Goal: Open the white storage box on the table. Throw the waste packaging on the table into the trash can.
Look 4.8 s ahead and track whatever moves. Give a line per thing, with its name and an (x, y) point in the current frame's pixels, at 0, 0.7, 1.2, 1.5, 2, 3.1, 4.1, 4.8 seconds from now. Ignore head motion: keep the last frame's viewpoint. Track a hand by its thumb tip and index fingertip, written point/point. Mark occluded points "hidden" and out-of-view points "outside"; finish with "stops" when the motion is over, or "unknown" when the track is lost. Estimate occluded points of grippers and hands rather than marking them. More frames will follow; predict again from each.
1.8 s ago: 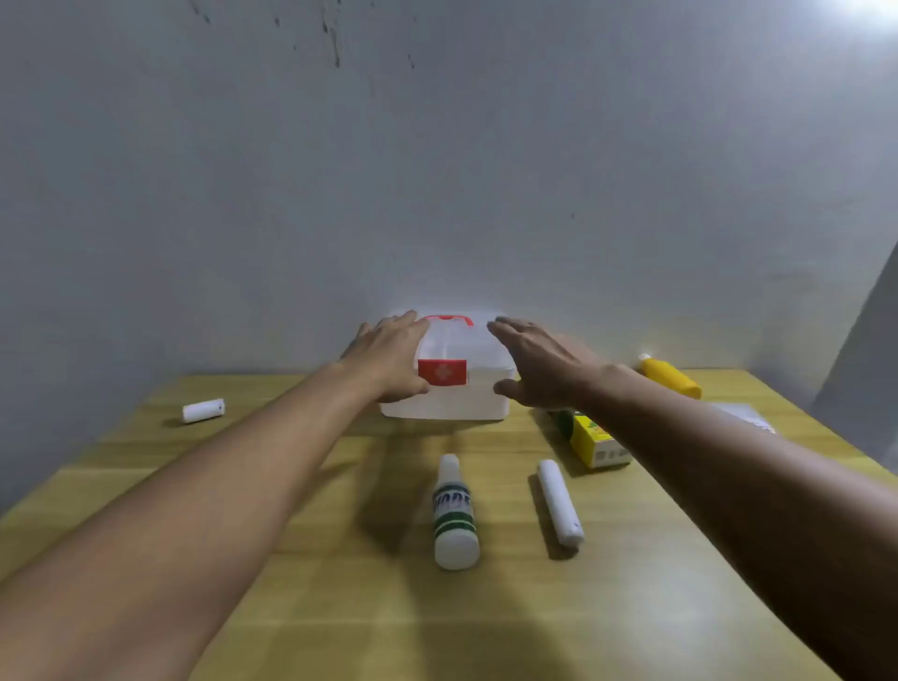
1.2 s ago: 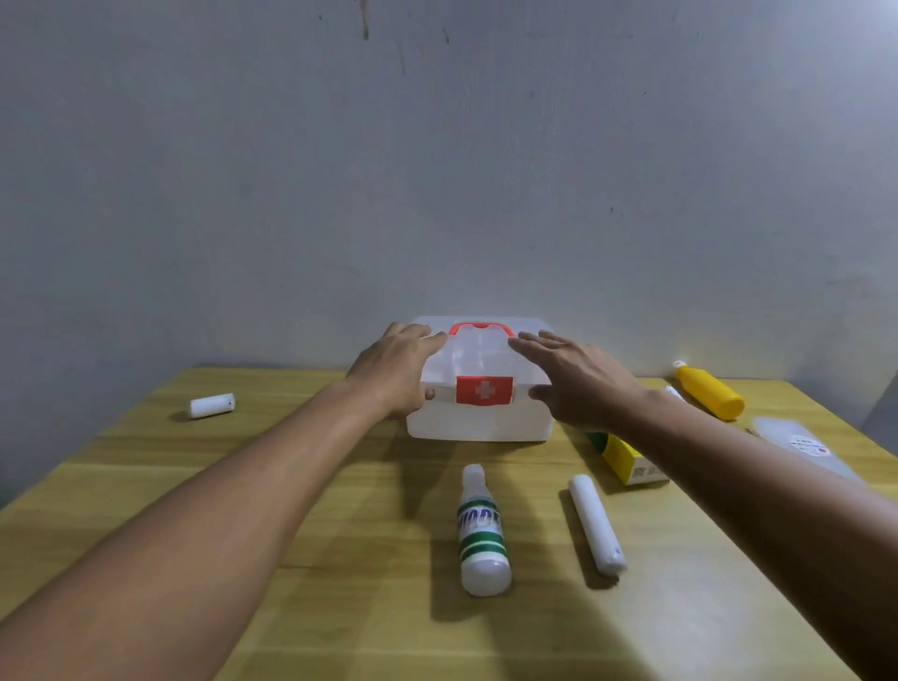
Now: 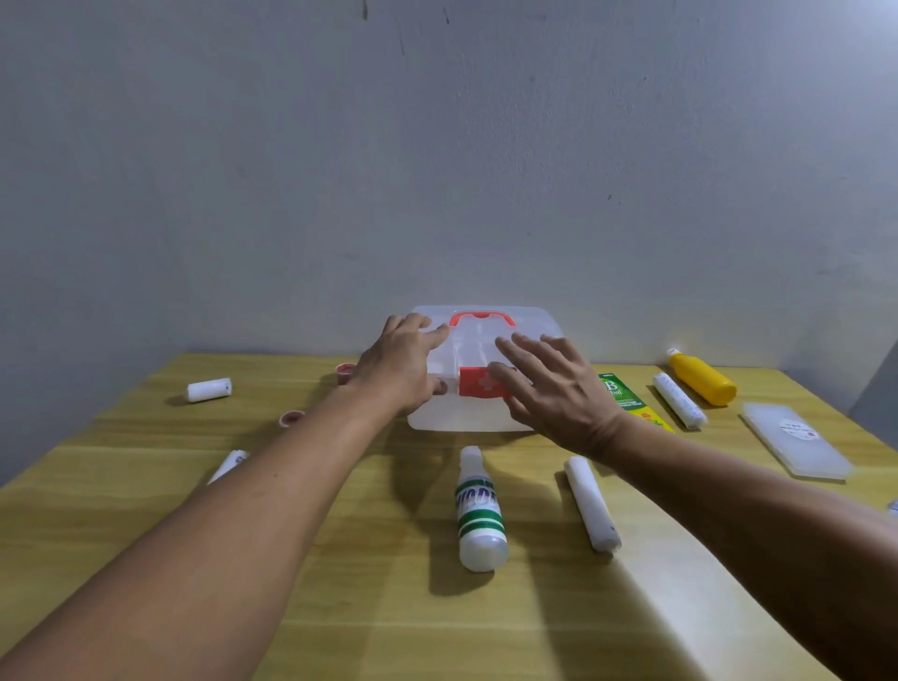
clear box lid with red handle: (481, 334) (481, 335) (473, 307) (477, 279) (468, 327) (477, 330) stops
green and white wrapper: hidden hidden hidden hidden hidden (826, 540) outside outside
left hand: (447, 379)/(442, 314) (453, 379)/(442, 314) (460, 375)/(377, 314) (444, 359)/(405, 334) (442, 393)/(376, 327) (431, 372)/(433, 319) outside outside
right hand: (511, 384)/(505, 361) (507, 391)/(500, 359) (514, 295)/(503, 290) (511, 247)/(503, 236) (502, 350)/(502, 347) (515, 424)/(506, 369) outside outside

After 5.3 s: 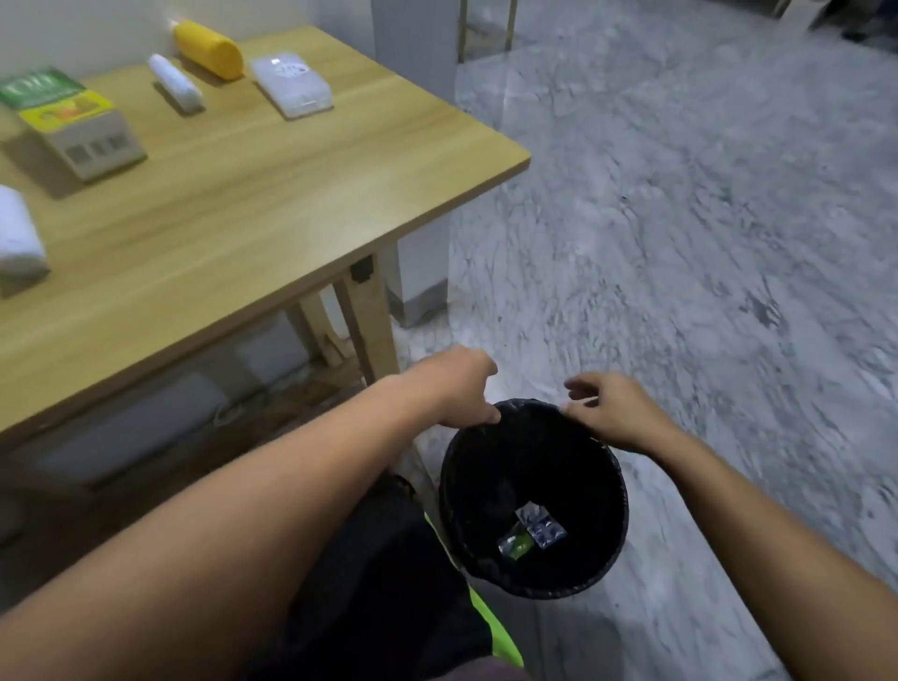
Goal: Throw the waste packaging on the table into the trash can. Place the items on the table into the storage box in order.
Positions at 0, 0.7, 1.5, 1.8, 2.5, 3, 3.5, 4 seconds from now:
green and yellow medicine carton: (70, 122) (70, 122) (70, 122) (70, 122) (70, 122) (70, 122) (70, 122) (38, 116)
left hand: (499, 413)/(492, 365) (54, 148)/(55, 139) outside outside outside outside outside outside
right hand: (559, 408)/(565, 387) (135, 95)/(135, 54) outside outside outside outside outside (23, 143)/(61, 100)

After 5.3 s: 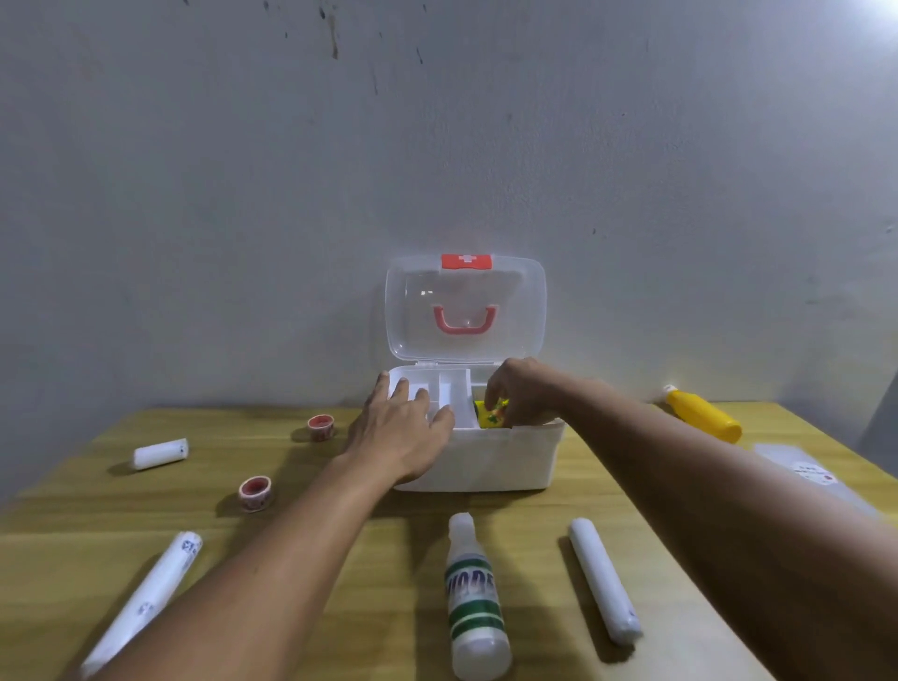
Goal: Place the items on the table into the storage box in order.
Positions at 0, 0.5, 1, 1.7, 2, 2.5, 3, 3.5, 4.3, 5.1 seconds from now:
flat white packet: (811, 476) (804, 475) (797, 475) (587, 386) (503, 399) (484, 404) stops
yellow bottle with white cap: (702, 414) (702, 414) (702, 414) (702, 414) (702, 414) (702, 414) (694, 407) (690, 387) (512, 389) (502, 414)
left hand: (446, 402)/(424, 383) (485, 388)/(459, 383) (597, 435)/(574, 390) (456, 382)/(440, 398) (446, 395)/(431, 394) (446, 398)/(436, 385) (564, 406)/(549, 387) (587, 407)/(570, 387) (445, 397)/(416, 390) (446, 398)/(424, 409)
right hand: (499, 420)/(485, 405) (571, 372)/(571, 355) (795, 506)/(818, 493) (638, 388)/(615, 381) (531, 390)/(519, 381) (493, 415)/(497, 384) (701, 414)/(707, 411) (699, 400)/(711, 402) (501, 400)/(514, 387) (518, 415)/(520, 401)

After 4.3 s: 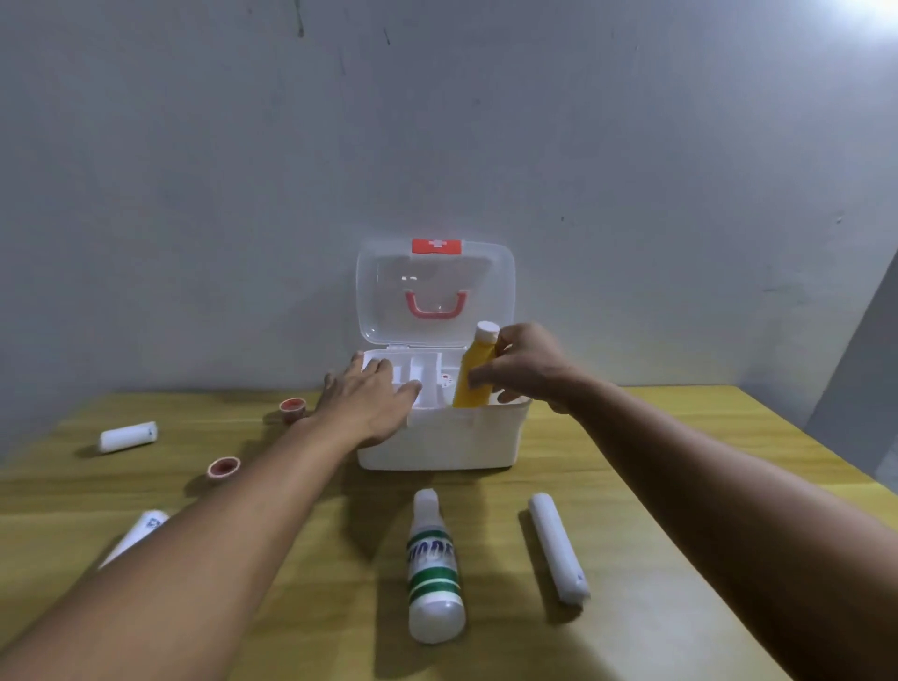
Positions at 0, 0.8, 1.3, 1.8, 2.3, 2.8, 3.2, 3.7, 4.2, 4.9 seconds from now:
yellow bottle with white cap: (476, 371) (467, 395) (466, 393) (458, 393) stops
white bottle with green label: (432, 569) (432, 569) (432, 569) (432, 569) (473, 521) (519, 345) (500, 371) (506, 382) stops
white gauze roll: (558, 548) (558, 548) (558, 548) (558, 548) (558, 548) (558, 548) (558, 548) (558, 548) (559, 554) (623, 404)
left hand: (412, 379)/(385, 373) (413, 380)/(393, 392) (416, 393)/(397, 390) (395, 385)/(393, 398) (403, 389)/(395, 397) (440, 382)/(444, 375) (444, 386)/(444, 372) (446, 393)/(434, 372) (445, 401)/(436, 373) (445, 402)/(436, 373)
right hand: (466, 382)/(479, 369) (482, 396)/(485, 383) (462, 376)/(462, 364) (437, 452)/(452, 452) (451, 451)/(470, 445) (514, 304)/(519, 282) (495, 333)/(495, 310) (501, 383)/(495, 356) (534, 535)/(559, 513) (612, 393)/(614, 391)

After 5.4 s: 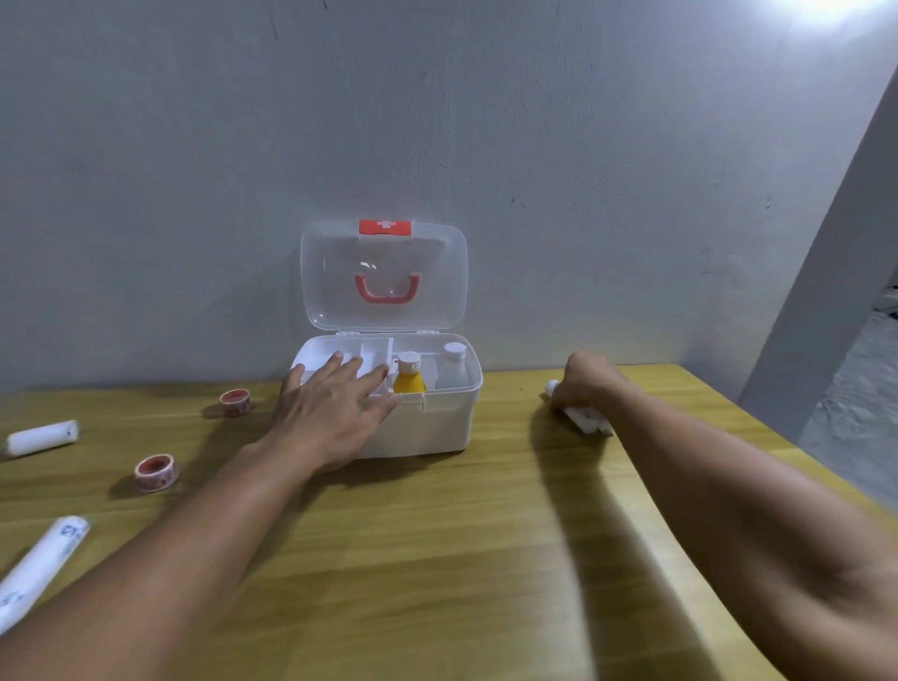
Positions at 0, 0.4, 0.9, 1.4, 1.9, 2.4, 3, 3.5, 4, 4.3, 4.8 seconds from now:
white gauze roll: (575, 409) (496, 316) (447, 340) (447, 364) hidden hidden hidden hidden hidden hidden hidden
white gauze roll: (599, 416) (509, 315) (453, 337) hidden hidden hidden hidden hidden hidden hidden hidden
long white bandage roll: (35, 573) (35, 573) (35, 573) (35, 573) (35, 573) (13, 603) (62, 483) (69, 444) (332, 344) (361, 336) (374, 363)
left hand: (397, 387)/(388, 358) (396, 388)/(388, 360) (395, 389)/(387, 360) (395, 387)/(387, 360) (366, 386)/(344, 334) (104, 540)/(46, 544) (81, 479)/(70, 480) (112, 433)/(102, 443) (336, 342)/(338, 328) (355, 329)/(359, 326) (330, 337)/(349, 329)
right hand: (552, 396)/(572, 397) (472, 297)/(494, 263) (418, 334)/(456, 301) (433, 357)/(455, 358) (415, 385)/(435, 331) (393, 409)/(417, 346) (393, 411)/(415, 350) (391, 412)/(416, 348) (389, 408)/(415, 349) (393, 405)/(418, 347) (397, 404)/(421, 345)

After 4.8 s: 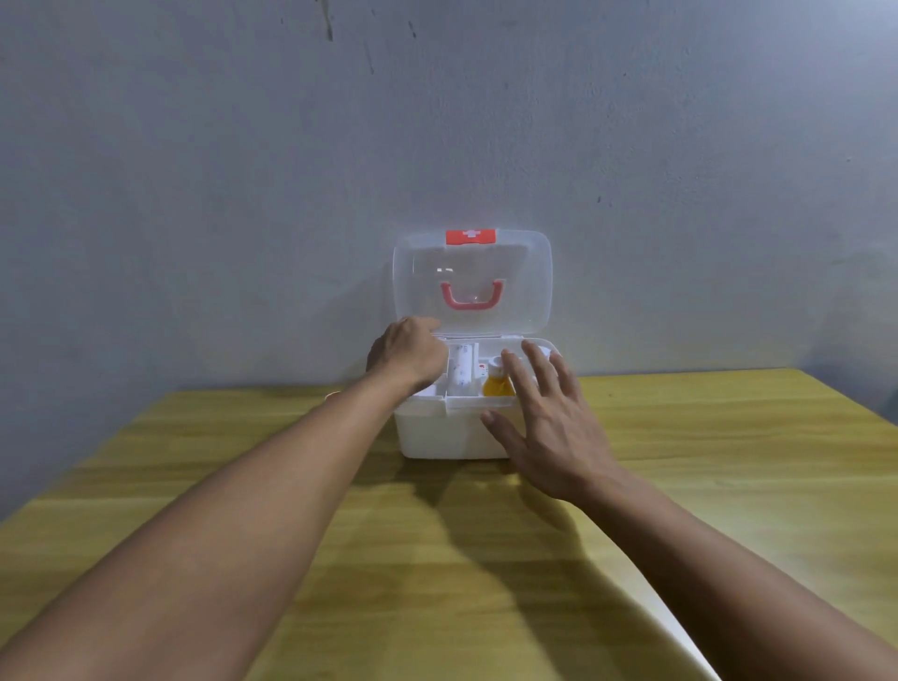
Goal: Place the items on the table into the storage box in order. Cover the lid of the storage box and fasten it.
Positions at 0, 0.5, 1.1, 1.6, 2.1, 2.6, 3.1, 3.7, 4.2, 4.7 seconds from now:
red and white tape roll: hidden hidden (289, 462) hidden hidden hidden hidden (410, 384) hidden hidden
red and white tape roll: (331, 396) (331, 396) (331, 396) (339, 401) (388, 340) (430, 388) stops
left hand: (421, 343)/(437, 335) (422, 352)/(421, 357) (293, 466)/(292, 457) (353, 427)/(340, 384) (399, 352)/(404, 333) (424, 387)/(457, 351) (409, 371)/(413, 372) (401, 362)/(402, 356) (448, 360)/(407, 341) (425, 328)/(366, 309)
right hand: (487, 407)/(508, 350) (487, 408)/(508, 351) (471, 408)/(506, 349) (475, 416)/(503, 353) (473, 415)/(501, 357) (478, 413)/(505, 352) (478, 413)/(504, 351) (479, 415)/(505, 353) (488, 272)/(500, 231) (475, 246)/(479, 238)

